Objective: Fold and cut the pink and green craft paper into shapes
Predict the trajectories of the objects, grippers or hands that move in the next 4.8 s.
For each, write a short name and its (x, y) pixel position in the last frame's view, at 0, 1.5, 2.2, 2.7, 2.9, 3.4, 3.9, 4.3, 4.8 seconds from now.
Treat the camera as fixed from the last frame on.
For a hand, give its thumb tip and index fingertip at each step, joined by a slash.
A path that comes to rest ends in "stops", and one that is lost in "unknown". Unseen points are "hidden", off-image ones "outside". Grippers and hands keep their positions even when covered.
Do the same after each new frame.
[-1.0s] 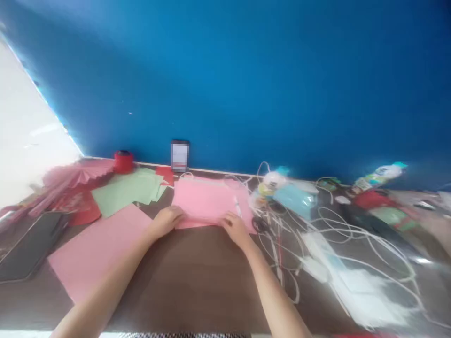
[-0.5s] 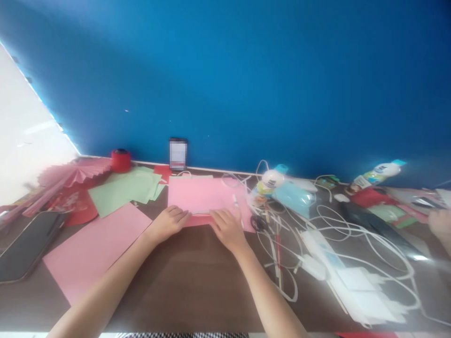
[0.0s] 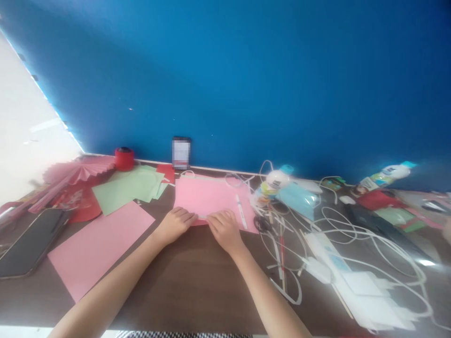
pink paper sheet with pleated edge: (205, 199) (203, 197) (202, 199) (202, 199) (202, 199) (206, 241) (200, 236) stops
left hand: (191, 220)/(197, 217) (189, 216)/(195, 213) (183, 212)/(179, 211) (185, 216)/(187, 217) (184, 211)/(183, 215) (188, 201)/(189, 205) (183, 200)/(188, 202) (183, 205)/(186, 206) (190, 202)/(185, 204)
right hand: (211, 221)/(207, 220) (210, 217)/(208, 216) (212, 213)/(218, 216) (217, 219)/(214, 220) (220, 218)/(217, 221) (222, 205)/(218, 208) (221, 205)/(217, 207) (222, 211)/(220, 216) (218, 209)/(219, 208)

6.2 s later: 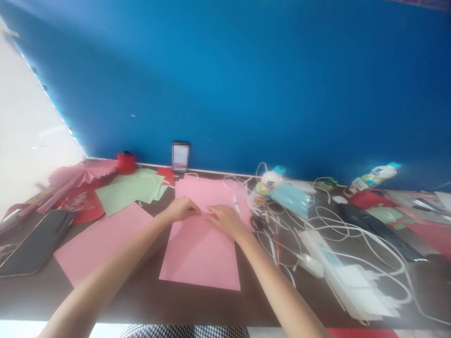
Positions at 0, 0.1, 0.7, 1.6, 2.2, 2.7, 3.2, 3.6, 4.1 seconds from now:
pink paper sheet with pleated edge: (202, 245) (203, 244) (203, 245) (202, 242) (206, 198) (207, 191) (205, 202) stops
left hand: (200, 212)/(200, 215) (201, 212)/(201, 214) (193, 210)/(191, 214) unknown
right hand: (207, 216)/(207, 212) (206, 213)/(206, 216) (214, 212)/(210, 215) (224, 207)/(222, 210) (236, 208)/(228, 206) (232, 198)/(228, 197) (226, 221)/(221, 224) (219, 222)/(214, 225) (208, 221)/(206, 224)

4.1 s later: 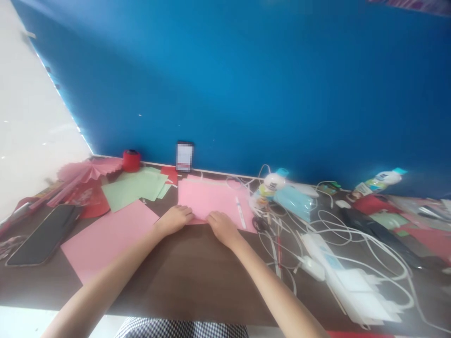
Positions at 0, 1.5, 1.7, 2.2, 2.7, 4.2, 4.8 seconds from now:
pink paper sheet with pleated edge: (205, 201) (206, 199) (206, 200) (206, 201) (207, 201) (209, 204) (213, 218)
left hand: (190, 216)/(191, 219) (187, 210)/(185, 207) (189, 216)/(195, 214) (188, 218)/(199, 213) (186, 217)/(197, 211) (183, 210)/(184, 213) (191, 190)/(188, 193)
right hand: (211, 221)/(209, 223) (212, 213)/(216, 216) (213, 213)/(216, 215) (201, 225)/(201, 213) (217, 228)/(219, 215) (230, 223)/(227, 226) (229, 195)/(230, 196)

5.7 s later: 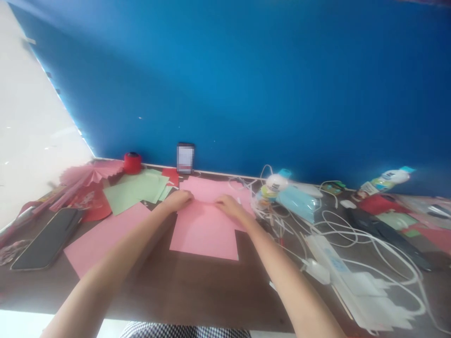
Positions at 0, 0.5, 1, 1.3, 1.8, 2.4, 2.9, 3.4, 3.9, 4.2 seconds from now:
pink paper sheet with pleated edge: (205, 228) (204, 229) (204, 228) (204, 228) (200, 232) (211, 191) (209, 205) stops
left hand: (192, 200)/(192, 203) (184, 202)/(190, 204) (190, 208)/(191, 211) (195, 203)/(191, 203) (191, 204)/(192, 207) (188, 209)/(194, 209) (187, 213)/(189, 213) (188, 207)/(187, 209) (188, 210)/(192, 208) (190, 216)/(196, 216)
right hand: (216, 204)/(214, 208) (219, 208)/(217, 211) (219, 212)/(215, 215) (218, 208)/(218, 210) (218, 213)/(216, 214) (231, 214)/(222, 210) (223, 221)/(219, 222) (222, 215)/(221, 218) (222, 215)/(221, 218) (217, 220)/(210, 215)

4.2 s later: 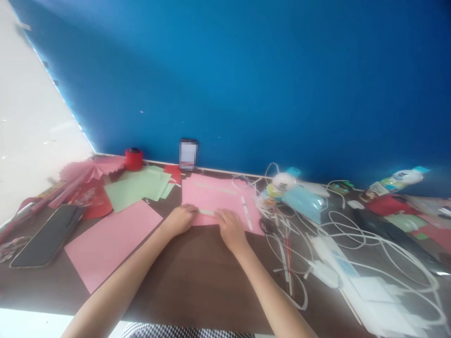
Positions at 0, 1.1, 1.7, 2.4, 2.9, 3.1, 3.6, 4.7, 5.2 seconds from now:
pink paper sheet with pleated edge: (211, 202) (212, 201) (207, 224) (207, 217) (208, 217) (207, 217) (207, 218) (218, 204) (218, 206)
left hand: (193, 215)/(199, 215) (197, 209)/(198, 213) (196, 199)/(195, 202) (187, 199)/(191, 199) (186, 200)/(191, 200) (186, 201)/(191, 200) (190, 202)/(188, 205) (210, 198)/(208, 199) (213, 200)/(211, 203)
right hand: (221, 219)/(213, 214) (227, 217)/(222, 216) (224, 204)/(224, 210) (229, 205)/(223, 206) (228, 207)/(223, 209) (229, 208)/(224, 208) (220, 206)/(225, 209) (231, 201)/(231, 199) (223, 201)/(222, 205)

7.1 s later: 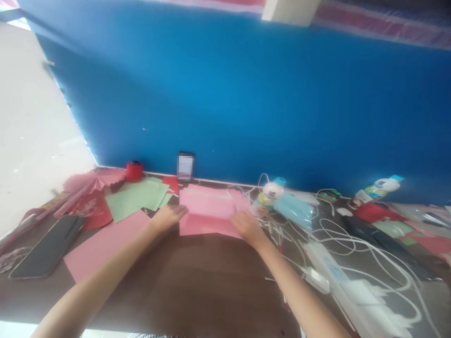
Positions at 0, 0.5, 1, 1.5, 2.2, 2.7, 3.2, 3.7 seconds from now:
pink paper sheet with pleated edge: (210, 204) (207, 212) stops
left hand: (180, 211)/(187, 210) (182, 221)/(185, 222) (189, 220)/(189, 222) (188, 212)/(181, 215) (187, 211)/(183, 211) (195, 229)/(198, 216) (194, 233)/(198, 215) (188, 219)/(193, 215)
right hand: (234, 218)/(230, 220) (218, 226)/(213, 225) (212, 225)/(213, 227) (214, 217)/(216, 220) (213, 216)/(215, 217) (204, 221)/(200, 214) (203, 229)/(204, 216) (216, 227)/(219, 219)

